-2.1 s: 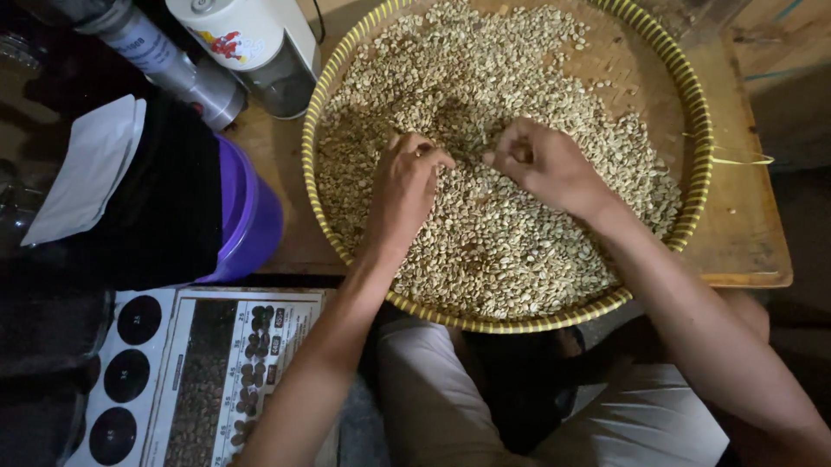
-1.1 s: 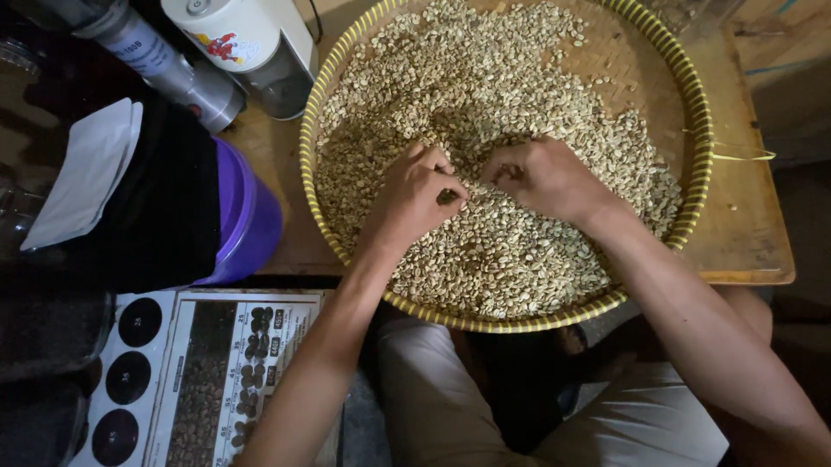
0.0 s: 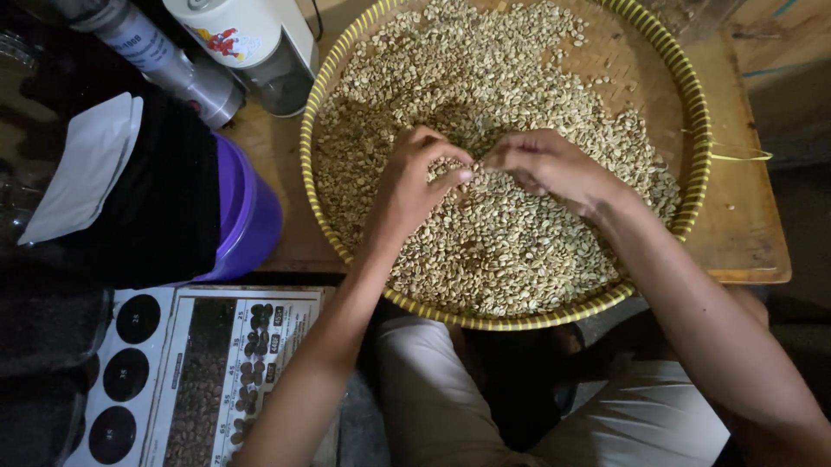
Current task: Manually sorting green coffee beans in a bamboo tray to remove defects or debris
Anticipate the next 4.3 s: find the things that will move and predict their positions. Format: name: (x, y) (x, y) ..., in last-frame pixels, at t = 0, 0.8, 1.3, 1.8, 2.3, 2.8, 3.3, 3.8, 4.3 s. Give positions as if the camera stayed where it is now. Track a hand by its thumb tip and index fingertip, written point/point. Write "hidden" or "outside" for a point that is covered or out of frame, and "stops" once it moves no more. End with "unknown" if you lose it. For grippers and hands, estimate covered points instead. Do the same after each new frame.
pile of green coffee beans: (483, 153) (483, 153) (481, 163) (485, 162) (482, 166) (480, 166) (477, 166) (496, 162) (521, 164)
left hand: (464, 172)/(464, 162) (407, 150)/(428, 124) (405, 155)/(420, 148) (465, 171)/(460, 198) (428, 146)/(440, 137) (429, 148)/(435, 155) (394, 136)/(411, 135) (477, 157)/(485, 140) (512, 133)/(524, 102)
right hand: (498, 158)/(496, 177) (543, 122)/(526, 125) (520, 121)/(537, 149) (518, 123)/(544, 146) (501, 130)/(497, 154) (490, 181)/(495, 170) (516, 147)/(508, 142) (598, 64)/(587, 71) (673, 103)/(642, 118)

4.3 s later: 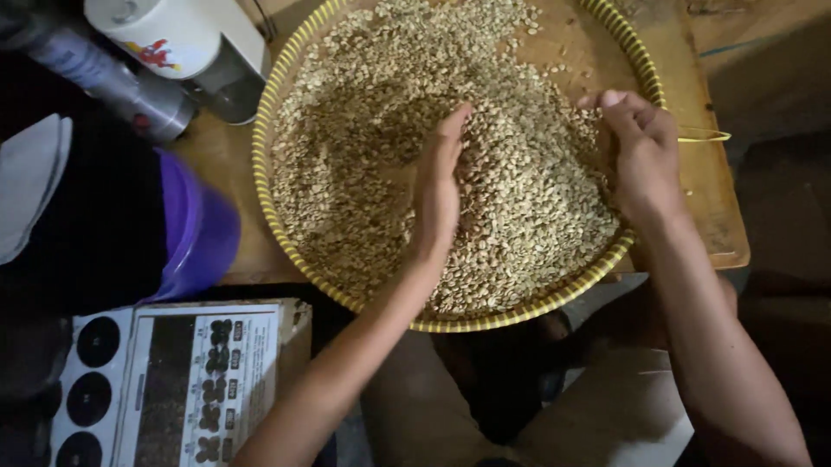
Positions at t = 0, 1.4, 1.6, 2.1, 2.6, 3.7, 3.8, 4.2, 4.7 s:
pile of green coffee beans: (467, 162) (442, 157) (439, 145) stops
left hand: (446, 133)/(463, 98) (460, 202)/(467, 194) (488, 203)/(497, 189) (472, 195)/(487, 180) (482, 195)/(488, 184) (499, 207)/(500, 190) (495, 205)/(497, 187) stops
right hand: (610, 91)/(582, 108) (550, 141)/(556, 150) (554, 171)/(551, 158) (535, 188)/(519, 174) (552, 183)/(548, 169) (585, 163)/(577, 158) (586, 166)/(577, 162) (595, 163)/(579, 162) (590, 177)/(586, 176)

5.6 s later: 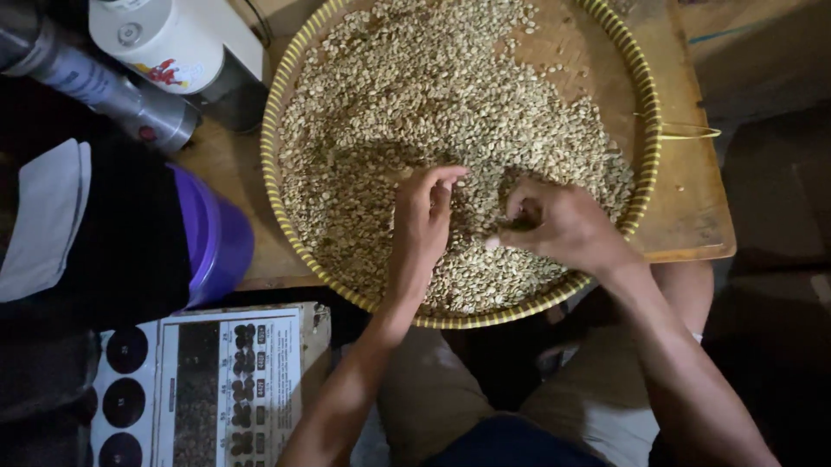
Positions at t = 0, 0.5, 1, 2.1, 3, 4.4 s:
left hand: (450, 183)/(467, 174) (444, 186)/(462, 174) (431, 183)/(450, 169) (454, 191)/(465, 182) (463, 193)/(465, 190) (461, 193)/(452, 172)
right hand: (501, 241)/(509, 226) (530, 171)/(535, 158) (531, 177)/(523, 160) (546, 166)/(542, 151) (530, 182)/(525, 164) (477, 195)/(471, 184)

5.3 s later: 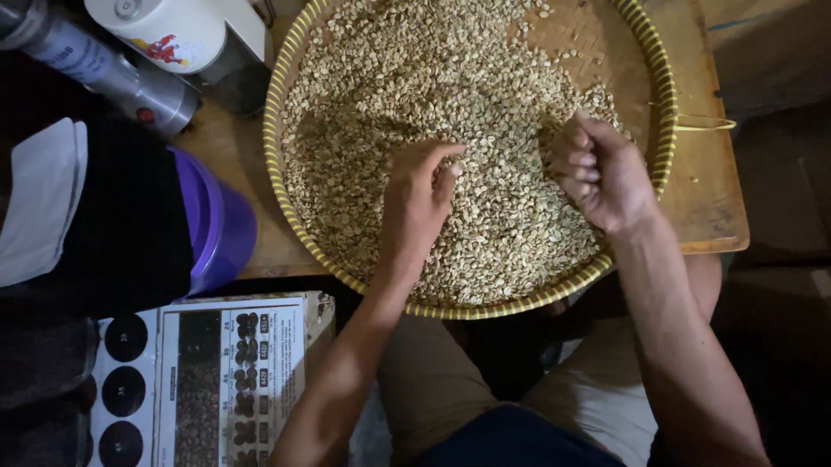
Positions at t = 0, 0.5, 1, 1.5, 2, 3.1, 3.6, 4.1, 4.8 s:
left hand: (452, 169)/(460, 150) (480, 182)/(487, 169) (517, 217)/(521, 212) (519, 216)/(519, 213) (520, 222)/(520, 220) (478, 194)/(485, 189) (423, 162)/(440, 154) (405, 162)/(423, 154) (414, 166)/(424, 156)
right hand: (584, 117)/(585, 144) (592, 108)/(596, 155) (588, 109)/(595, 155) (585, 119)/(561, 117) (577, 125)/(563, 119) (570, 127)/(573, 160) (554, 133)/(529, 123) (457, 232)/(459, 212) (532, 123)/(532, 108)

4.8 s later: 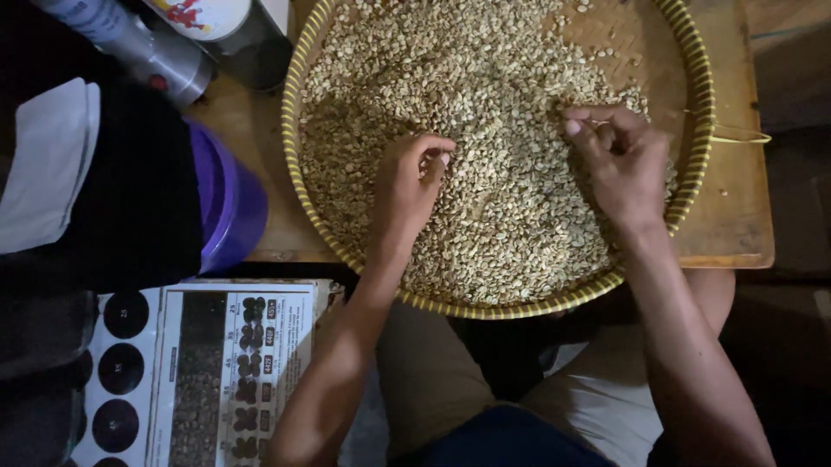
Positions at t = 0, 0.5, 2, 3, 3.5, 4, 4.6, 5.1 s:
left hand: (440, 158)/(451, 149) (452, 164)/(457, 150) (488, 172)/(490, 169) (463, 174)/(472, 164) (452, 146)/(458, 126) (465, 186)/(484, 167) (436, 148)/(444, 132) (425, 144)/(436, 129)
right hand: (570, 123)/(572, 107) (588, 120)/(594, 116) (544, 159)/(542, 149) (599, 120)/(589, 168) (601, 121)/(578, 118) (629, 114)/(623, 129) (495, 187)/(489, 182) (513, 178)/(509, 162)

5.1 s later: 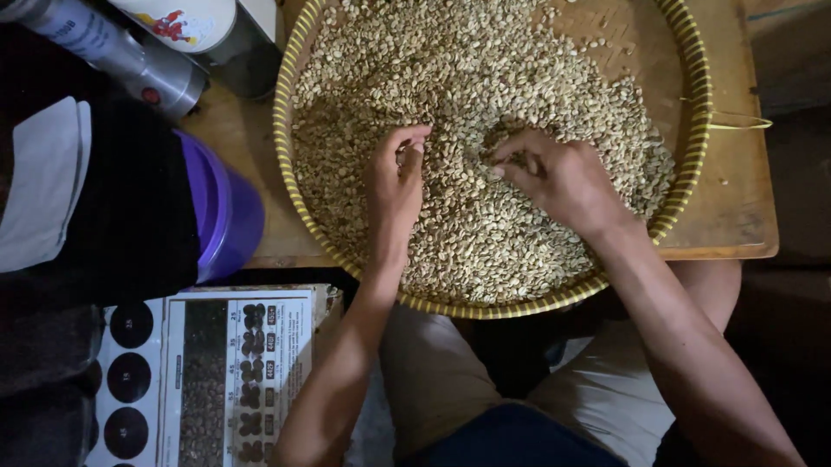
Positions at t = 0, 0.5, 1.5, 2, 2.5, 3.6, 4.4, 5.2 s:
left hand: (415, 147)/(426, 131) (452, 158)/(459, 151) (444, 161)/(451, 149) (456, 199)/(453, 189) (439, 179)/(443, 172) (451, 177)/(453, 178) (454, 193)/(458, 194) (464, 206)/(466, 201)
right hand: (503, 178)/(499, 162) (485, 212)/(476, 199) (533, 150)/(509, 157) (517, 172)/(522, 196) (516, 163)/(553, 180) (518, 152)/(547, 174) (543, 140)/(545, 162) (533, 131)/(547, 168)

